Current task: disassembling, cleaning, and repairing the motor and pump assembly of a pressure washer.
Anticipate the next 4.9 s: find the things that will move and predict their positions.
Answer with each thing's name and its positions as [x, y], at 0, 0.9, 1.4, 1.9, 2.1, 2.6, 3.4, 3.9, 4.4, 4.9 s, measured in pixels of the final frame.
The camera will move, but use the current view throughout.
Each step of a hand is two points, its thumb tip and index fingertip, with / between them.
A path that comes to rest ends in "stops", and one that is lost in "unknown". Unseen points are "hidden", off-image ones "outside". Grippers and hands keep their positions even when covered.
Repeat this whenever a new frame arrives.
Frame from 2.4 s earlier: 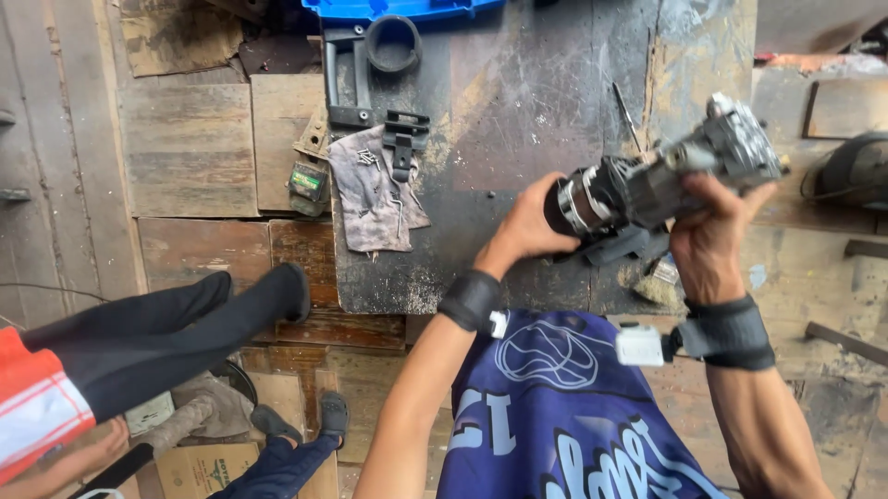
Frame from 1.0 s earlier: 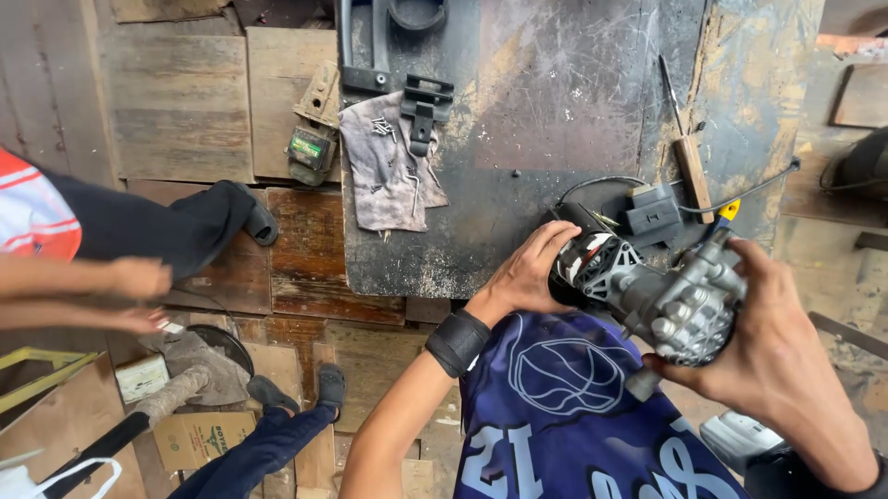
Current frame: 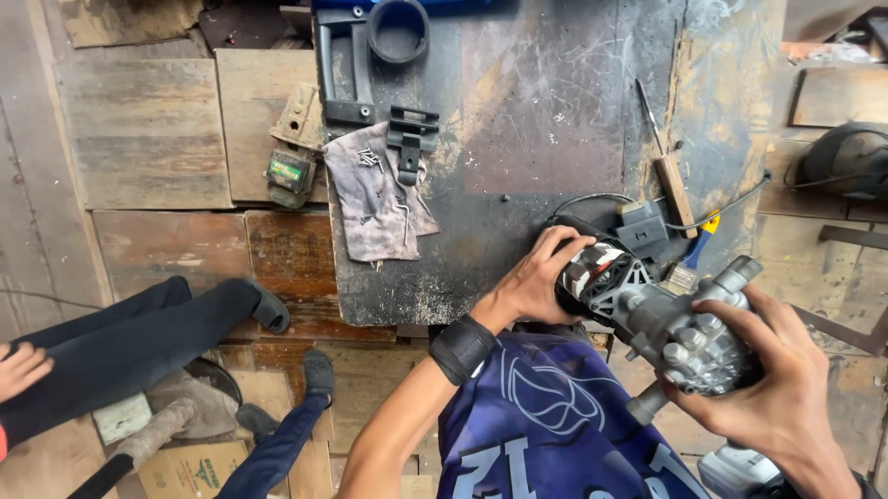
metal motor and pump assembly: [666, 326] [683, 323] [693, 311] [661, 291] [640, 291] [618, 313] [627, 326] [611, 299] [614, 358] hidden
black plastic motor cover with fan grille: [580, 272] [622, 226] [659, 161] [656, 158] [645, 175] [674, 221] [562, 283] [540, 288] [620, 317] [589, 369]
black switch box with power cord: [642, 230] [642, 230] [691, 124] [691, 113] [698, 118] [697, 129] [597, 170] [498, 184] [569, 198] [558, 217]
left hand: [581, 311]/[591, 235] [609, 214]/[620, 226] [642, 184]/[628, 164] [671, 196]/[665, 144] [654, 216]/[669, 148] [615, 266]/[658, 168] [525, 337]/[554, 252] [505, 348]/[519, 249] [528, 371]/[521, 243] [544, 343]/[529, 282]
right hand: [675, 376]/[705, 304] [679, 412]/[667, 388] [625, 357]/[609, 349] [563, 336]/[560, 326] [556, 328]/[546, 306] [609, 339]/[586, 319] [876, 170]/outside [674, 278]/[664, 246] [598, 380]/[628, 258] [591, 435]/[639, 378]

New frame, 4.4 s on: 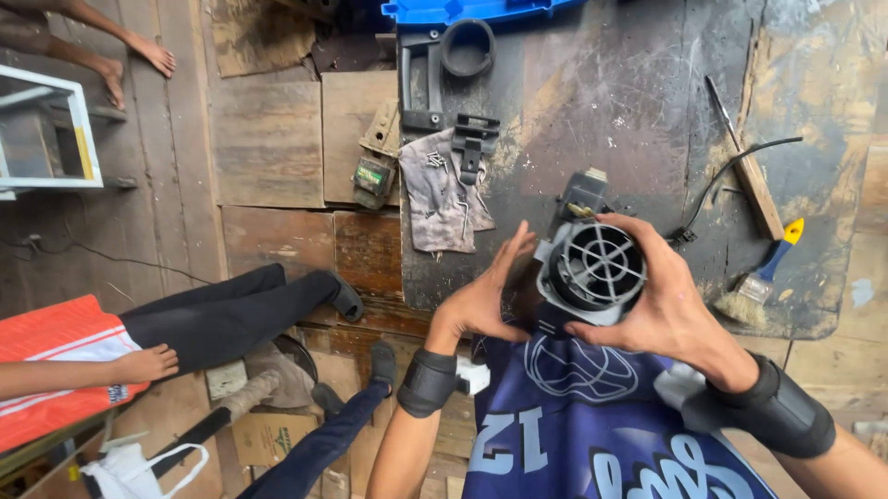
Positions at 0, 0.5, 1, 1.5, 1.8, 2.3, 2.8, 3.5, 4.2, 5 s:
metal motor and pump assembly: [547, 261] hidden hidden hidden hidden [562, 291] [569, 279] [538, 274] stops
black plastic motor cover with fan grille: [594, 270] [576, 333] [548, 310] [560, 319] [571, 305] [619, 246] [608, 211] [633, 218] [627, 221] [569, 297]
black switch box with power cord: [584, 197] [568, 221] [541, 228] [542, 221] [563, 216] [587, 175] [585, 177] [581, 178] [584, 163] [551, 214]
left hand: [527, 342]/[525, 221] [551, 327]/[536, 264] [550, 322]/[534, 270] [545, 306]/[526, 255] [540, 294]/[528, 254] [552, 323]/[525, 256] [580, 320]/[549, 272] [598, 296]/[572, 265] [605, 330]/[595, 321] [569, 330]/[573, 315]
right hand: [572, 328]/[602, 217] [562, 377]/[585, 300] [556, 365]/[581, 297] [554, 366]/[585, 313] [566, 364]/[608, 289] [636, 296]/[698, 200] [638, 195]/[639, 162] [672, 195]/[640, 157] [671, 208]/[641, 176] [572, 343]/[625, 272]

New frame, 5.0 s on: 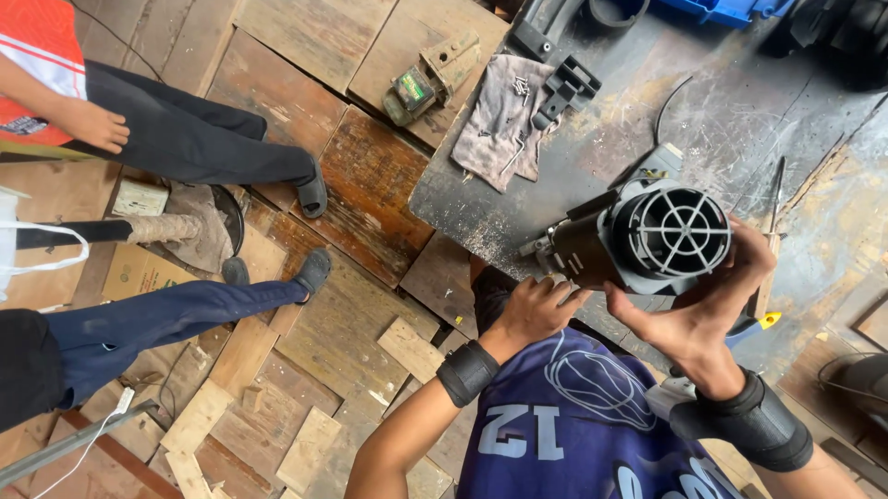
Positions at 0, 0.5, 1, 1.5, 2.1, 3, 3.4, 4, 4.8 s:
black plastic motor cover with fan grille: [649, 238] [604, 264] [616, 269] [614, 261] [613, 267] [630, 278] [606, 272] [599, 249] [608, 251]
black switch box with power cord: [655, 166] [653, 185] [647, 186] [667, 164] [657, 162] [548, 181] [519, 218] [532, 197] [540, 197]
left hand: [577, 297]/[589, 285] [525, 301]/[534, 282] [590, 303]/[586, 207] [588, 302]/[585, 196] [584, 306]/[585, 202] [599, 313]/[569, 256] [591, 319]/[556, 281] [548, 275]/[547, 260] [573, 293]/[557, 267]
right hand: [617, 287]/[731, 233] [570, 296]/[656, 244] [586, 305]/[674, 253] [588, 294]/[678, 239] [595, 313]/[676, 250] [647, 324]/[644, 222] [642, 312]/[590, 219] [636, 278]/[595, 204] [625, 284]/[612, 199]

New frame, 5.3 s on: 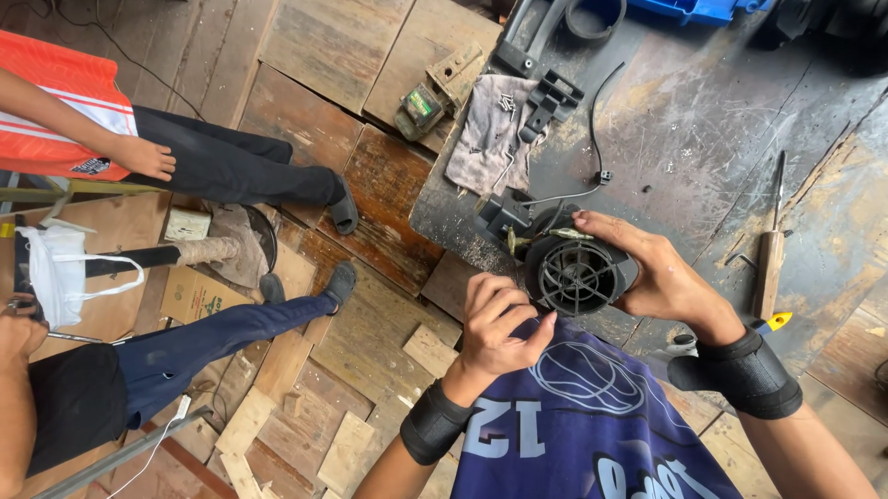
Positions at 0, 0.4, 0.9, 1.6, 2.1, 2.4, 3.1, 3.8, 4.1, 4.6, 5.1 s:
black plastic motor cover with fan grille: [577, 272] [577, 272] [576, 271] [584, 264] [596, 269] [584, 275] [567, 254] [607, 309] [619, 280] [600, 276] [587, 269]
black switch box with power cord: [502, 222] [490, 239] [490, 238] [490, 246] [496, 233] [498, 225] [539, 161] hidden hidden hidden hidden
left hand: [554, 315]/[535, 316] [572, 324]/[554, 334] [576, 321]/[555, 327] [556, 324]/[540, 328] [572, 328]/[572, 324] [555, 324]/[550, 320] [588, 330]/[521, 205] [534, 316]/[661, 309] [513, 282]/[619, 207] [538, 276]/[622, 213] [545, 291]/[603, 190]
right hand: [604, 291]/[577, 220] [606, 293]/[579, 220] [615, 293]/[580, 223] [596, 297]/[586, 215] [629, 293]/[599, 214] [628, 299]/[589, 223] [576, 307]/[623, 245] [595, 340]/[656, 243] [576, 309]/[674, 232] [559, 293]/[691, 267] [606, 298]/[626, 199]

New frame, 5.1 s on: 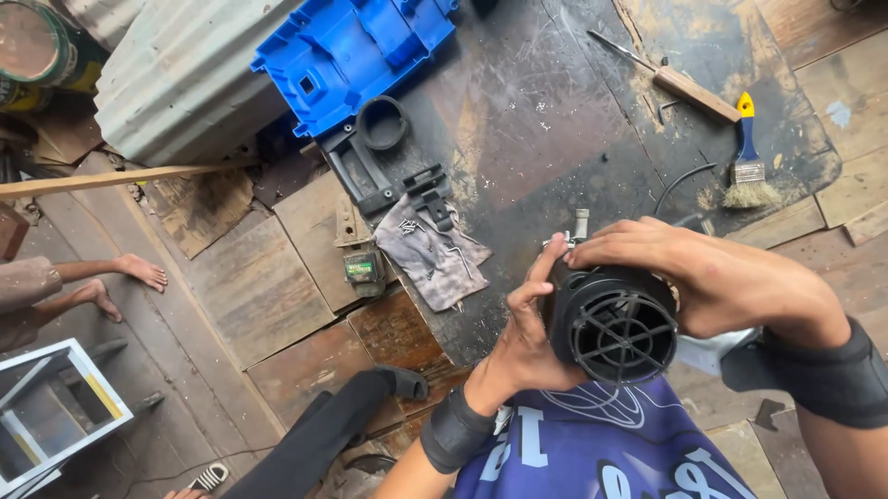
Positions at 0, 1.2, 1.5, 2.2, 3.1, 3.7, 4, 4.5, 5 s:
black plastic motor cover with fan grille: [615, 324] [610, 308] [642, 300] [617, 313] [606, 295] [604, 289] [600, 293] [600, 294] [604, 286]
left hand: [606, 356]/[553, 274] [603, 357]/[573, 253] [617, 353]/[594, 244] [600, 362]/[580, 257] [591, 336]/[583, 242] [589, 325]/[576, 235] [582, 322]/[571, 238] [584, 334]/[581, 241] [584, 331]/[581, 240]
right hand: [652, 320]/[572, 251] [699, 301]/[693, 292] [665, 283]/[645, 284] [638, 302]/[617, 295] [647, 291]/[642, 299] [661, 324]/[670, 254] [629, 333]/[638, 274] [631, 327]/[639, 272] [743, 272]/[742, 252]

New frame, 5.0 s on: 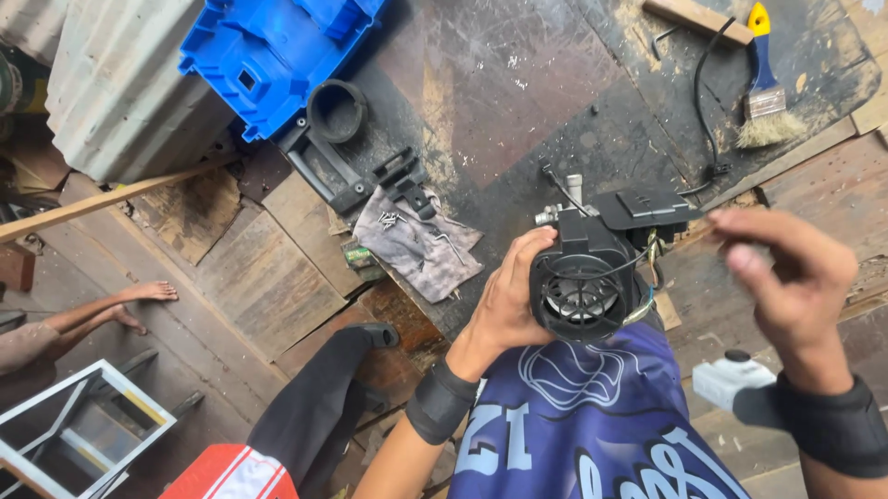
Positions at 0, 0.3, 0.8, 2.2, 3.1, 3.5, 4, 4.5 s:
black plastic motor cover with fan grille: [583, 284] [601, 289] [594, 272] [599, 267] [573, 288] [572, 279] stops
black switch box with power cord: [648, 209] [652, 211] [670, 167] [634, 195] [596, 224] [592, 222] [591, 217] [592, 212]
left hand: [571, 330]/[550, 241] [598, 346]/[579, 247] [608, 336]/[583, 246] [616, 318]/[583, 233] [578, 330]/[550, 241] [581, 345]/[552, 240] [548, 300]/[556, 232] [577, 285]/[551, 224]
right hand: [729, 253]/[727, 230] [676, 253]/[666, 203] [695, 211]/[697, 155] [665, 227]/[669, 216] [601, 328]/[597, 258] [593, 301]/[618, 228] [590, 288]/[589, 235] [587, 285]/[589, 226]

